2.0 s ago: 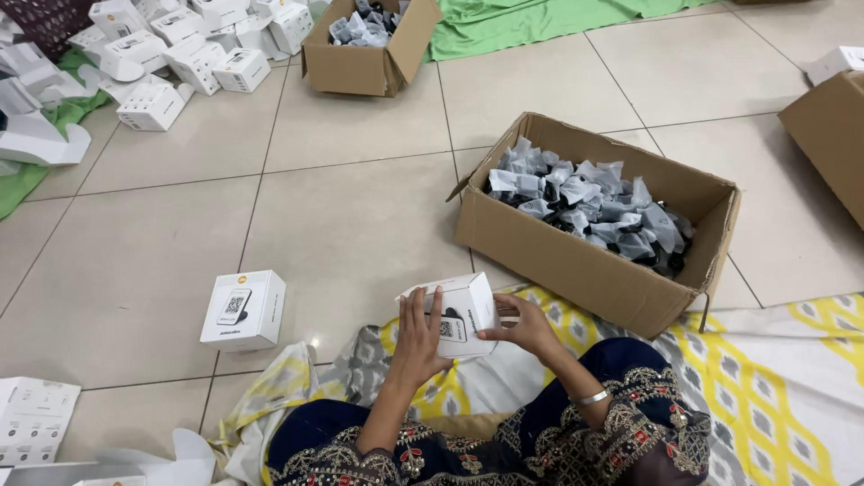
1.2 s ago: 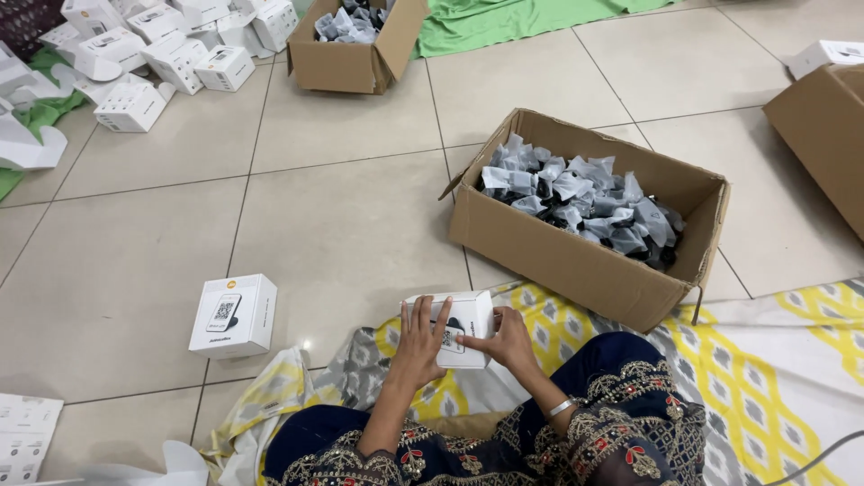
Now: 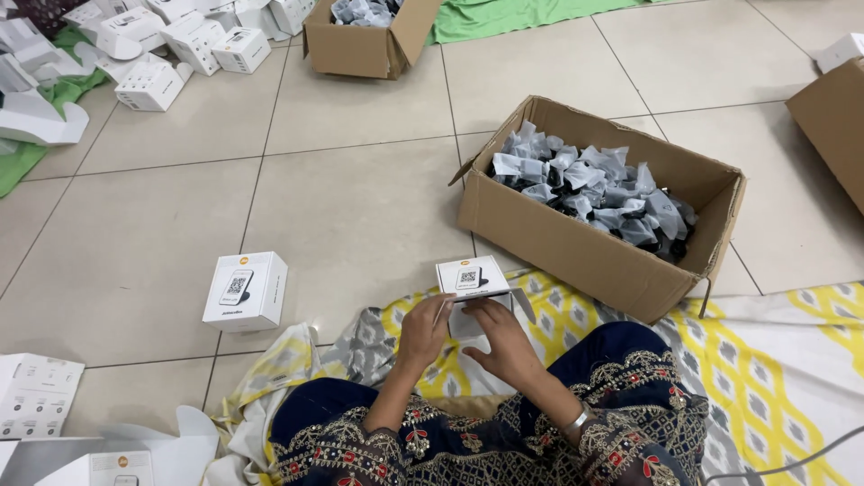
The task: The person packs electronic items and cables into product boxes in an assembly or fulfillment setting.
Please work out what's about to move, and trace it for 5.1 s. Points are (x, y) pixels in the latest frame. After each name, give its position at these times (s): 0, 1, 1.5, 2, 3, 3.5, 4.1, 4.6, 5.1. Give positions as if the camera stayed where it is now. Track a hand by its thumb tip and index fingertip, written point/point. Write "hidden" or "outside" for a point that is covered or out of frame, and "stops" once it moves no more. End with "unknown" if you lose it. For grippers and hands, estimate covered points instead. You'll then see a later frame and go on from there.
white product box with QR picture: (474, 300) (454, 313) (449, 315) (460, 320) (457, 317) (459, 315) (458, 297) stops
coiled black cable: hidden hidden hidden hidden hidden hidden hidden (553, 173) (492, 262)
left hand: (450, 304)/(451, 295) (394, 211)/(395, 224) (408, 266)/(375, 251) (437, 313)/(422, 309) (428, 297)/(424, 308) (421, 280)/(401, 269) (559, 186)/(556, 185) (566, 193)/(565, 180) (489, 258)/(484, 249)
right hand: (467, 352)/(464, 307) (474, 357)/(447, 352) (461, 375)/(449, 352) (468, 319)/(451, 289) (476, 339)/(466, 336) (485, 309)/(478, 289) (578, 241)/(585, 228) (579, 241)/(584, 228) (551, 259)/(547, 236)

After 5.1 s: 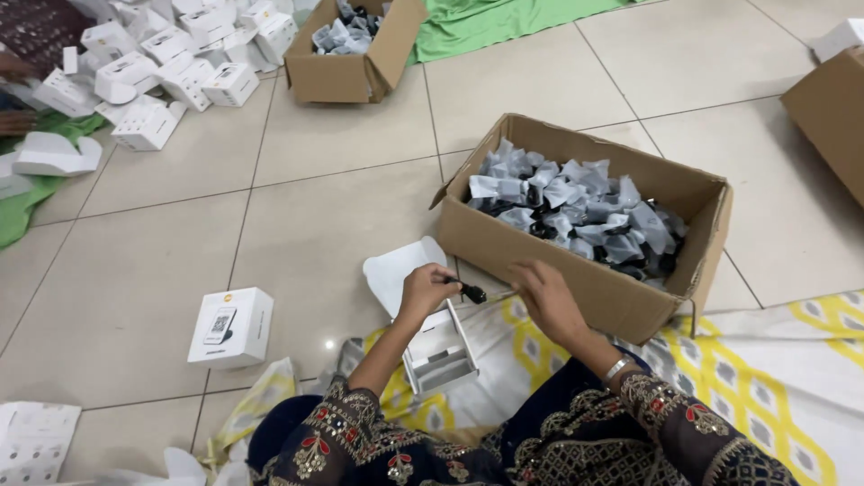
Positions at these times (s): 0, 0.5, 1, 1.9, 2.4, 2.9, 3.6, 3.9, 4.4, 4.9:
coiled black cable: (466, 289) (430, 341) hidden hidden hidden hidden (439, 337) stops
charger in translucent wrapper: hidden hidden hidden (515, 205) (521, 205) (515, 203) (483, 221) (433, 291) (424, 314) (423, 323)
left hand: (457, 287)/(453, 277) (412, 341)/(410, 334) (429, 330)/(430, 328) (500, 215)/(500, 204) (513, 223)/(508, 215) (510, 212)/(504, 210) (468, 221)/(469, 217) (417, 279)/(422, 282) (416, 304)/(421, 306) (439, 338)/(436, 326)
right hand: (516, 289)/(511, 265) (436, 349)/(428, 339) (434, 356)/(434, 348) (526, 216)/(535, 209) (526, 216)/(531, 207) (521, 214)/(525, 204) (506, 224)/(499, 213) (442, 299)/(440, 301) (425, 302)/(437, 298) (414, 312)/(420, 308)

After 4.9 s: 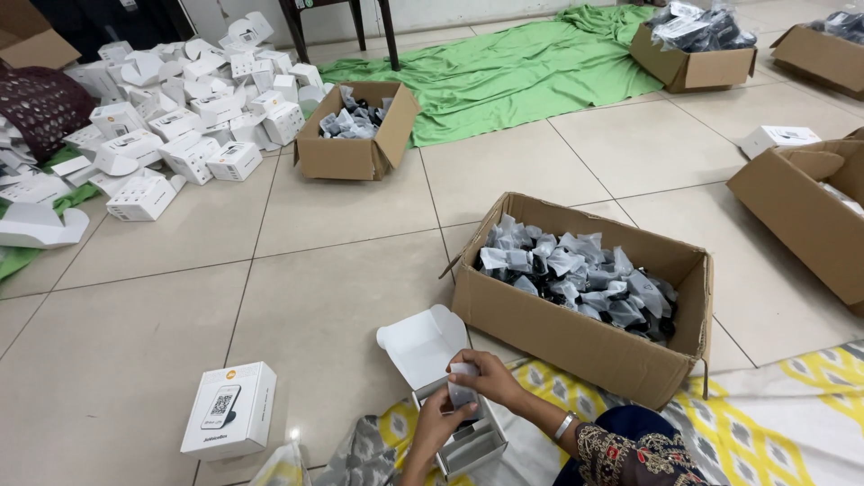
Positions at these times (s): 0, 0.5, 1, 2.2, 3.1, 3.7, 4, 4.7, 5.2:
charger in translucent wrapper: (462, 386) (447, 391) (445, 414) (449, 442) (445, 430) (446, 435) (443, 435) hidden hidden
left hand: (473, 404)/(466, 391) (449, 394)/(448, 396) (435, 392)/(439, 400) (435, 445)/(435, 425) (436, 453)/(438, 441) (435, 437)/(435, 434) (431, 437)/(431, 429) (427, 419)/(411, 416) (425, 412)/(408, 389)
right hand: (451, 376)/(455, 372) (450, 387)/(451, 366) (451, 440)/(427, 392) (460, 464)/(446, 431) (455, 445)/(448, 415) (456, 442)/(448, 423) (455, 481)/(445, 423) (446, 430)/(445, 393) (466, 440)/(457, 403)

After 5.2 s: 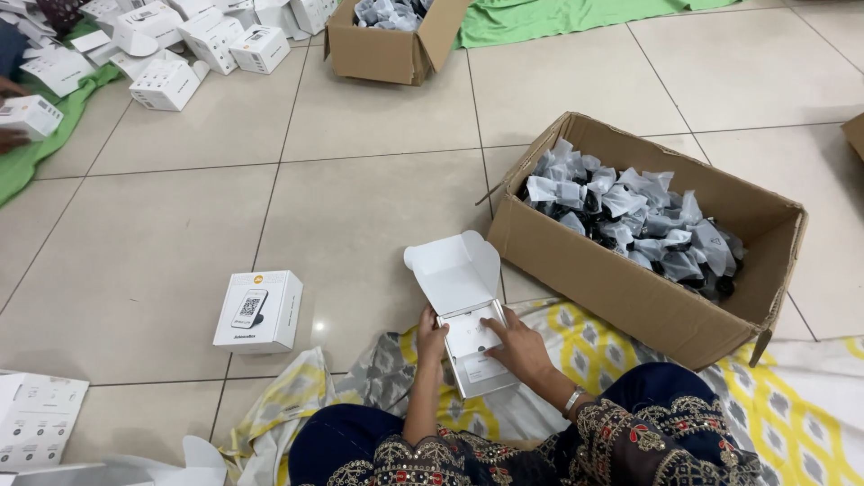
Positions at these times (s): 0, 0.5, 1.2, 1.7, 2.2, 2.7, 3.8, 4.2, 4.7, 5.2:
white product box with QR picture: (477, 347) (481, 340) (478, 350) (482, 354) (472, 361) (479, 321) (487, 307) (489, 312) (585, 268) outside
large cardboard carton of wrapped chargers and cables: (644, 236) (644, 236) (644, 236) (644, 236) (644, 236) (644, 236) (644, 236) (644, 236) (644, 236) (630, 213)
left hand: (448, 323)/(433, 300) (395, 309)/(427, 289) (426, 321)/(433, 312) (449, 337)/(444, 336) (454, 357)/(433, 333) (450, 323)/(439, 314) (446, 315)/(447, 299) (481, 330)/(447, 299) (592, 322)/(584, 263) (754, 326)/(823, 287)
right hand: (488, 355)/(483, 320) (497, 362)/(491, 333) (527, 349)/(518, 341) (503, 318)/(501, 321) (492, 347)/(495, 335) (520, 307)/(499, 318) (530, 286)/(519, 278) (513, 323)/(530, 290) (651, 289)/(630, 274) outside

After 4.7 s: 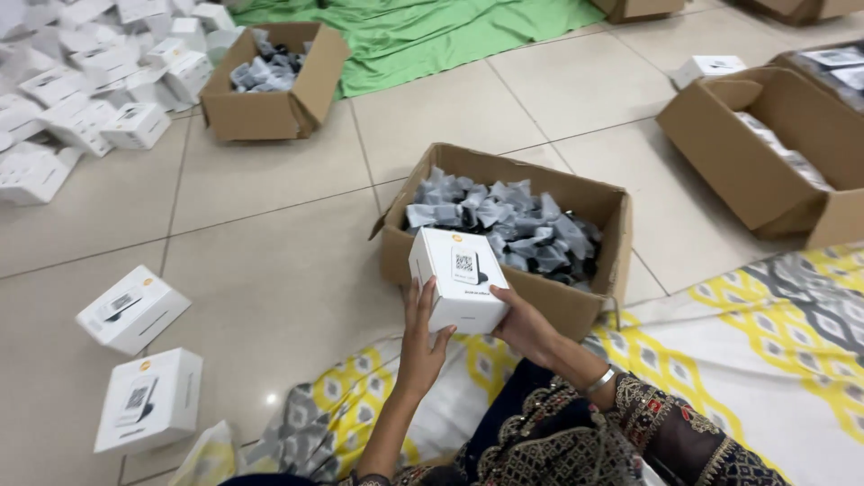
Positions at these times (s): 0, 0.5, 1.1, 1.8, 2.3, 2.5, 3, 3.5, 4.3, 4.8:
white product box with QR picture: (459, 278) (702, 248) (682, 279) (666, 240) (667, 239) (661, 243) (642, 269) stops
white product box with QR picture: (149, 400) (149, 400) (149, 400) (149, 400) (149, 400) (149, 400) (149, 400) (149, 400) (240, 329) (368, 366)
large cardboard carton of wrapped chargers and cables: (509, 238) (483, 223) (465, 210) (470, 202) (473, 200) (478, 202) (484, 214) stops
left hand: (454, 328)/(431, 276) (598, 298)/(634, 253) (598, 240)/(609, 234) (607, 214)/(612, 209) (616, 221)/(612, 196) (578, 231)/(591, 196) (374, 331)/(367, 294) (226, 409)/(147, 406) (262, 337)/(209, 343) (373, 415)/(348, 350)
right hand: (496, 286)/(487, 276) (731, 265)/(727, 260) (659, 298)/(716, 271) (655, 270)/(677, 229) (656, 269)/(676, 228) (647, 270)/(660, 233) (487, 335)/(484, 318) (331, 421)/(295, 385) (341, 416)/(315, 384) (417, 341)/(415, 350)

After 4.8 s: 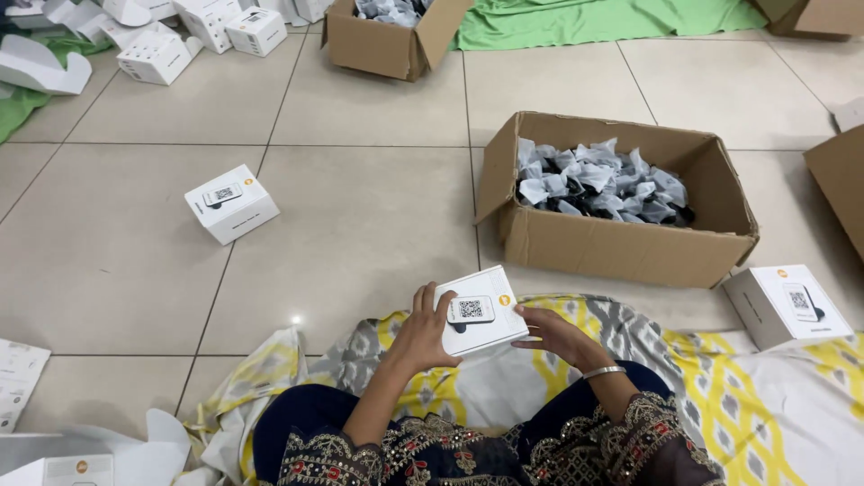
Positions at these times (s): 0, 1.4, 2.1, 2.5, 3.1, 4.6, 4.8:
white product box with QR picture: (478, 312) (476, 308) (481, 318) (487, 318) (490, 320) (475, 337) (476, 333)
left hand: (457, 361)/(449, 292) (469, 316)/(465, 325) (460, 312)/(461, 323) (440, 324)/(447, 277) (460, 316)/(470, 304) (446, 290)/(437, 276) (447, 292)/(440, 278)
right hand: (521, 304)/(508, 313) (495, 322)/(499, 340) (505, 339)/(497, 346) (513, 323)/(497, 330) (487, 365)/(488, 341) (480, 351)/(474, 306) (485, 347)/(476, 332)

